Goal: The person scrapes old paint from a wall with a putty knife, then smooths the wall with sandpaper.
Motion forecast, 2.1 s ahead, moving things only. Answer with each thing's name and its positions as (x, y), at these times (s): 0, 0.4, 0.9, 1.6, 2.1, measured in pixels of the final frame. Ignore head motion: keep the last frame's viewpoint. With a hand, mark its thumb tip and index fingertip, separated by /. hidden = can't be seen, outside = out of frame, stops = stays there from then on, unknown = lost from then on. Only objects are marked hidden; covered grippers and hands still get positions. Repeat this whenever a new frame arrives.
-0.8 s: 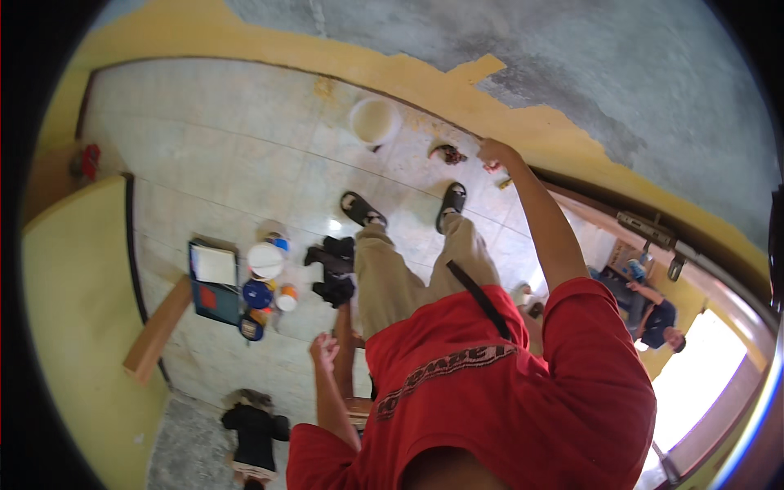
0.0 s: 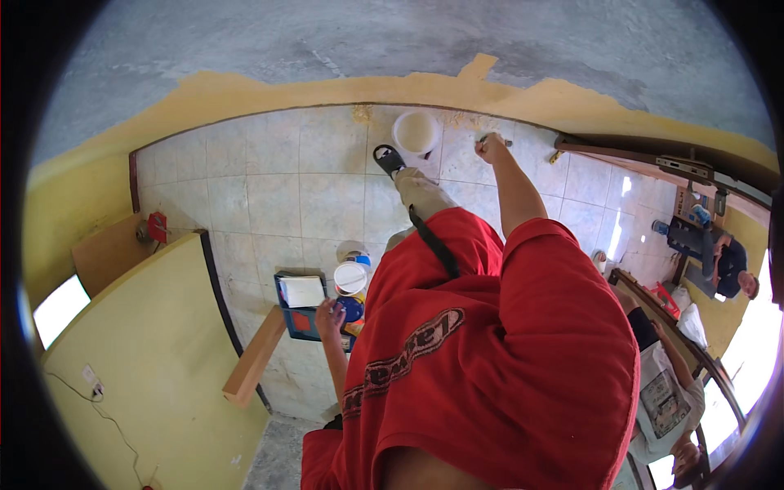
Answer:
metal putty knife: (496, 141) (449, 96) (218, 150) (234, 159) (187, 144)
left hand: (326, 303)/(328, 296) (304, 282)/(309, 279) (297, 282)/(298, 277) (236, 291)/(239, 287) (202, 246)/(206, 240)
right hand: (491, 150)/(491, 145) (462, 117)/(454, 116) (219, 155)/(217, 153) (230, 150)/(228, 144) (198, 154)/(197, 139)

